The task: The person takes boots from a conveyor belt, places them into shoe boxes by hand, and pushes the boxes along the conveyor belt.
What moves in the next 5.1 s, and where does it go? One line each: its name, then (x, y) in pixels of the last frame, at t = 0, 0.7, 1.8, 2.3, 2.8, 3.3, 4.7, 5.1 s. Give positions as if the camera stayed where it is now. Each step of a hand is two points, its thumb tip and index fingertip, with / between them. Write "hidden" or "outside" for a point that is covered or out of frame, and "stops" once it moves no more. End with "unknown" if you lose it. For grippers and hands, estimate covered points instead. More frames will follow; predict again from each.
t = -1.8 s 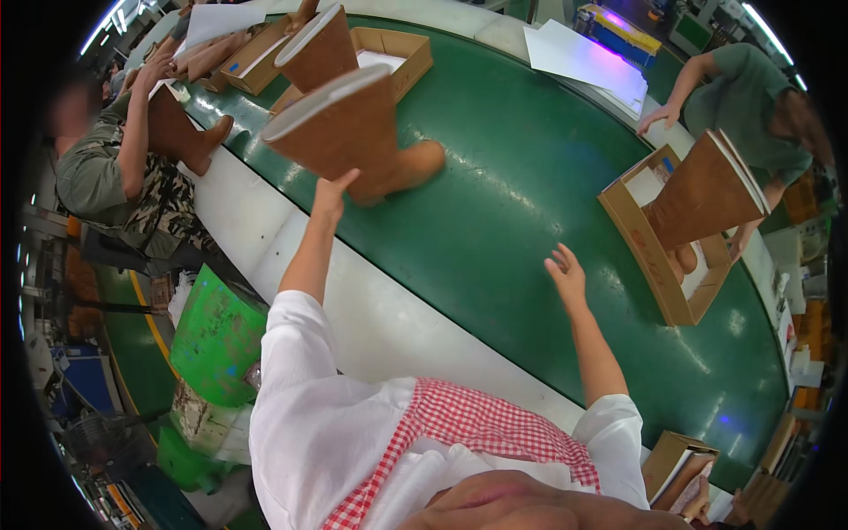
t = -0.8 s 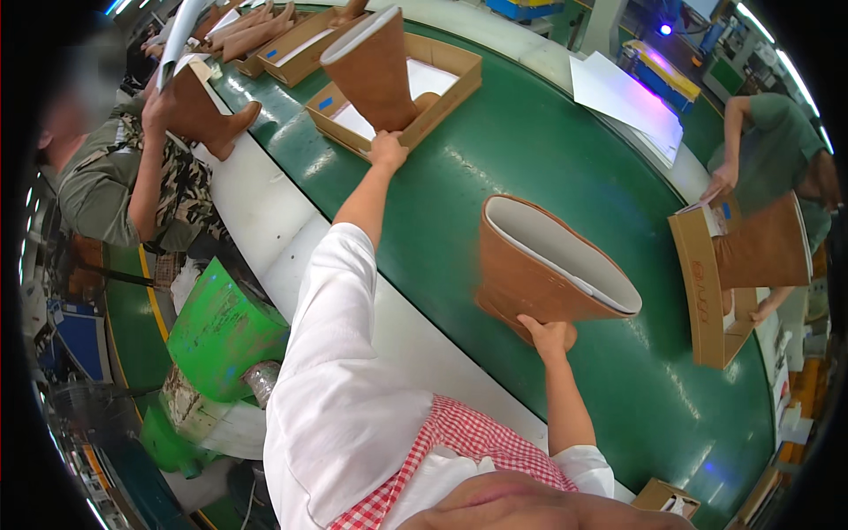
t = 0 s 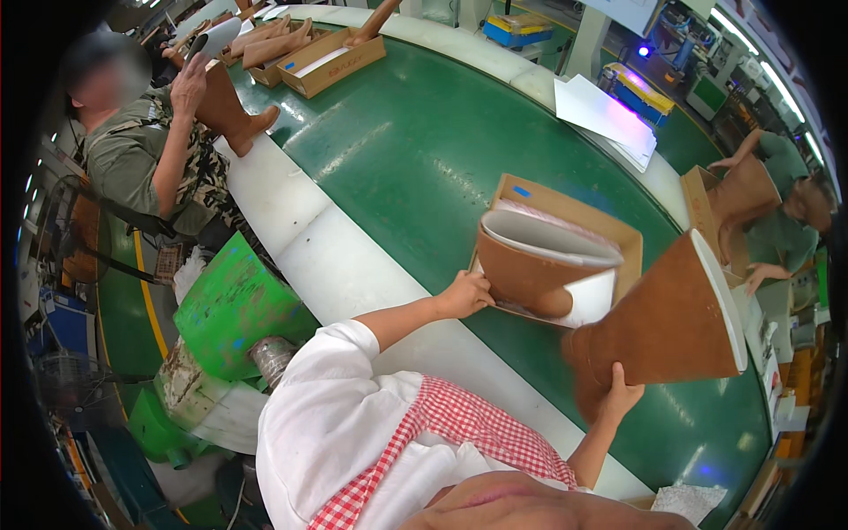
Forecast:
tall brown boot: (656, 331) (624, 436) (586, 467) (692, 450) (687, 310) (655, 245) (665, 449) (665, 449)
tall brown boot: (537, 265) (561, 296) (561, 296) (561, 296) (569, 319) (616, 333) (564, 516) outside
open cardboard shoe box: (563, 258) (628, 374) stops
left hand: (483, 303)/(491, 303) (541, 433)/(567, 381) (531, 412)/(538, 382) (528, 376)/(537, 358) (526, 324)/(525, 284) (570, 333)/(573, 302) (538, 447)/(550, 383) (540, 431)/(548, 399)
right hand: (617, 363)/(631, 356) (569, 423)/(588, 399) (580, 427)/(584, 398) (664, 424)/(678, 411) (675, 289)/(682, 281) (628, 309)/(631, 298) (584, 434)/(594, 393) (615, 435)/(624, 404)

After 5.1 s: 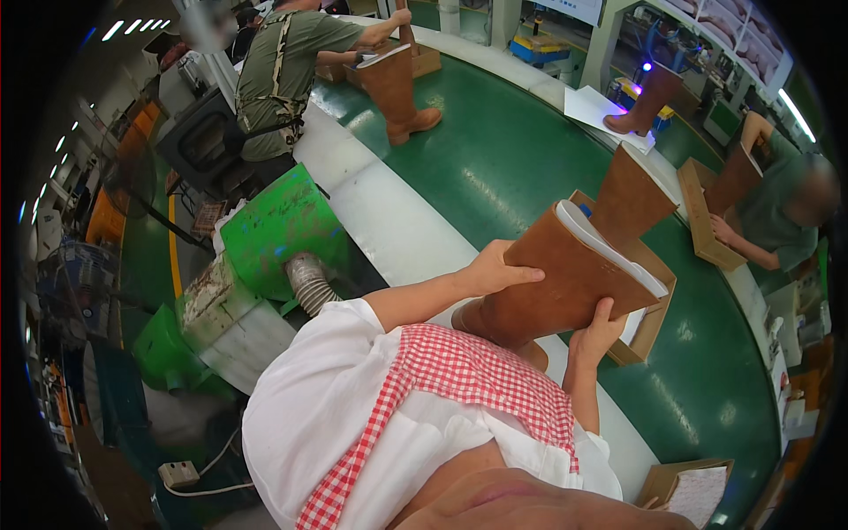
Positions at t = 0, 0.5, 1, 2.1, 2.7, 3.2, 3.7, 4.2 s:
tall brown boot: (629, 201) (629, 201) (629, 201) (680, 237) (718, 332) stops
tall brown boot: (563, 281) (643, 221) (621, 217) (663, 279) (694, 336) stops
open cardboard shoe box: (629, 302) (629, 302) (629, 302) (632, 319) (659, 367) stops
tall brown boot: (394, 95) (394, 95) (394, 95) (394, 95) (394, 95) (408, 88) (423, 88) (492, 161)
left hand: (543, 275)/(548, 257) (466, 213)/(464, 210) (421, 262)/(417, 246) (422, 264)/(418, 249) (413, 202)/(399, 188) (414, 116)/(396, 112) (422, 119)/(416, 113) (468, 212)/(475, 199)
right hand: (612, 296)/(618, 283) (696, 269)/(703, 256) (643, 255)/(661, 259) (598, 270)/(600, 273) (588, 296)/(592, 293) (510, 299)/(518, 288) (510, 298)/(519, 285) (481, 237)/(510, 216)

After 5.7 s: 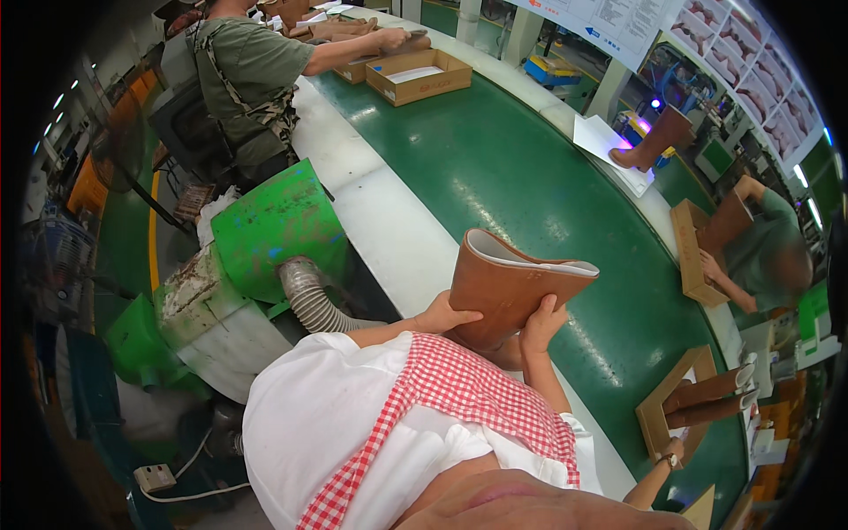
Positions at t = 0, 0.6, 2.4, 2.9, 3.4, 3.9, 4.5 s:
tall brown boot: (510, 291) (494, 301) (530, 253) (561, 230) (570, 240) (580, 253) (608, 258)
tall brown boot: (404, 44) (404, 44) (404, 44) (404, 44) (412, 118) (472, 158) (536, 177)
open cardboard shoe box: (417, 76) (417, 76) (417, 76) (417, 76) (459, 127) (515, 189) (590, 256)
left hand: (482, 315)/(483, 292) (463, 330)/(470, 297) (504, 257)/(512, 232) (539, 213)/(556, 204) (471, 161)/(467, 153) (476, 248)/(483, 247) (576, 281)/(577, 262)
right hand: (551, 292)/(549, 282) (562, 298)/(558, 290) (556, 293)/(575, 273) (576, 275)/(592, 267) (564, 268)/(581, 264) (572, 281)/(587, 280) (617, 280)/(626, 284)

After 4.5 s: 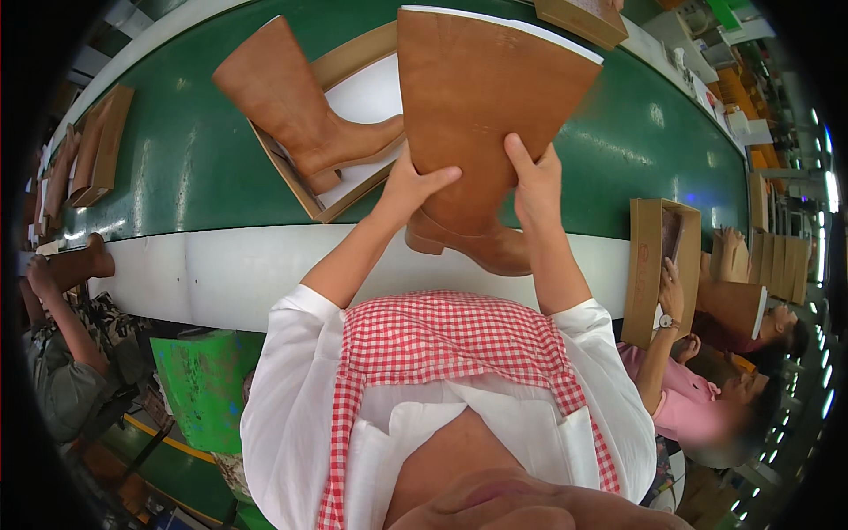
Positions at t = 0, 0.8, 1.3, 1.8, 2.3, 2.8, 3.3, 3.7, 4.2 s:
tall brown boot: (480, 119) (472, 98) (428, 11) (370, 29) (417, 41) stops
tall brown boot: (292, 109) (292, 109) (308, 100) (283, 92) (304, 81) (373, 198) (393, 294) (418, 341) (417, 333)
left hand: (459, 168)/(438, 130) (428, 149)/(420, 117) (309, 124)/(280, 132) (298, 134)/(284, 127) (293, 170)/(285, 142) (338, 257)/(307, 212) (362, 309)/(338, 270) (338, 334)/(304, 284) (321, 320)/(291, 266)
right hand: (513, 135)/(524, 116) (474, 167)/(482, 145) (446, 12)/outside (397, 55)/(393, 46) (406, 152)/(415, 88) (399, 254)/(409, 204) (413, 278)/(421, 244) (415, 303)/(415, 264) (414, 319)/(399, 254)

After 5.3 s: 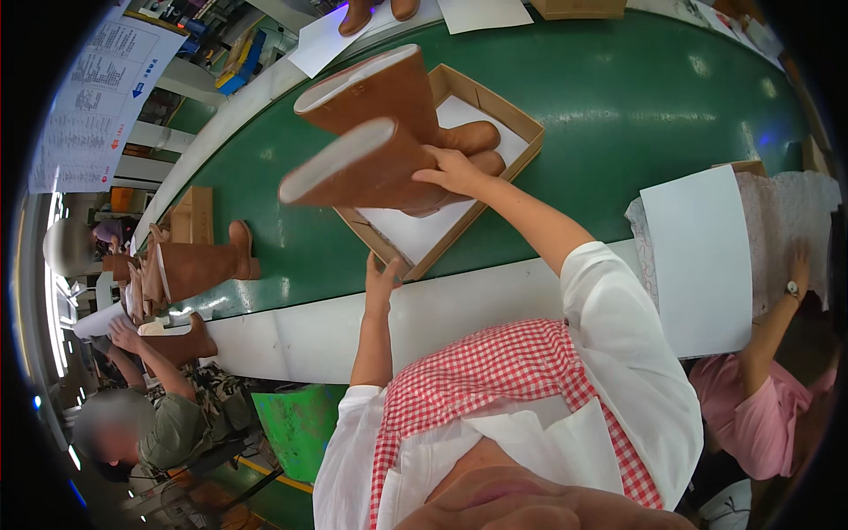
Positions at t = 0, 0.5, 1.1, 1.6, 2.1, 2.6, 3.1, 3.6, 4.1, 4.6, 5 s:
tall brown boot: (384, 93) (411, 62) outside (519, 2) (519, 2) (508, 10) outside outside hidden hidden hidden
tall brown boot: (371, 170) (420, 138) (493, 71) (496, 70) (496, 70) (478, 54) (470, 36) stops
open cardboard shoe box: (437, 179) (457, 157) (508, 108) (512, 109) (512, 109) (504, 92) (496, 78) stops
left hand: (395, 257)/(376, 247) (414, 244)/(390, 225) (446, 162)/(429, 156) (381, 259)/(371, 249) (363, 331)/(343, 329) stops
right hand: (413, 174)/(416, 158) (454, 261)/(450, 255) (462, 290)/(454, 281) (464, 290)/(456, 281) (491, 177)/(502, 184) (507, 111)/(507, 119) (471, 209)/(468, 194) (524, 260)/(523, 249) (517, 258)/(517, 251) stops

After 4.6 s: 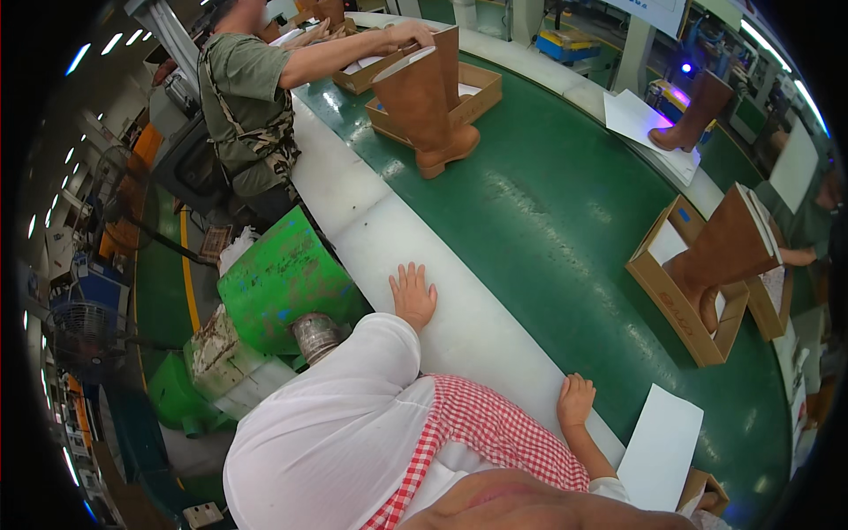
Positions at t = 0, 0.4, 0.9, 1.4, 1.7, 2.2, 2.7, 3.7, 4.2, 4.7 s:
tall brown boot: (421, 110) (421, 110) (421, 110) (421, 110) (421, 110) (421, 110) (421, 110) (421, 110) (421, 110) (458, 136)
tall brown boot: (444, 60) (444, 60) (444, 60) (444, 60) (444, 60) (444, 60) (444, 60) (444, 60) (450, 62) (490, 89)
open cardboard shoe box: (466, 95) (466, 95) (466, 95) (466, 95) (466, 95) (466, 95) (466, 95) (466, 95) (487, 82) (525, 122)
right hand: (566, 381)/(571, 377) (565, 379)/(569, 374) (565, 379)/(568, 375) (564, 378)/(567, 375) (564, 377)/(567, 374) (562, 375)/(565, 372) (561, 376)/(567, 371) (558, 340)/(572, 318) (480, 179)/(503, 145) (480, 208)/(497, 190)

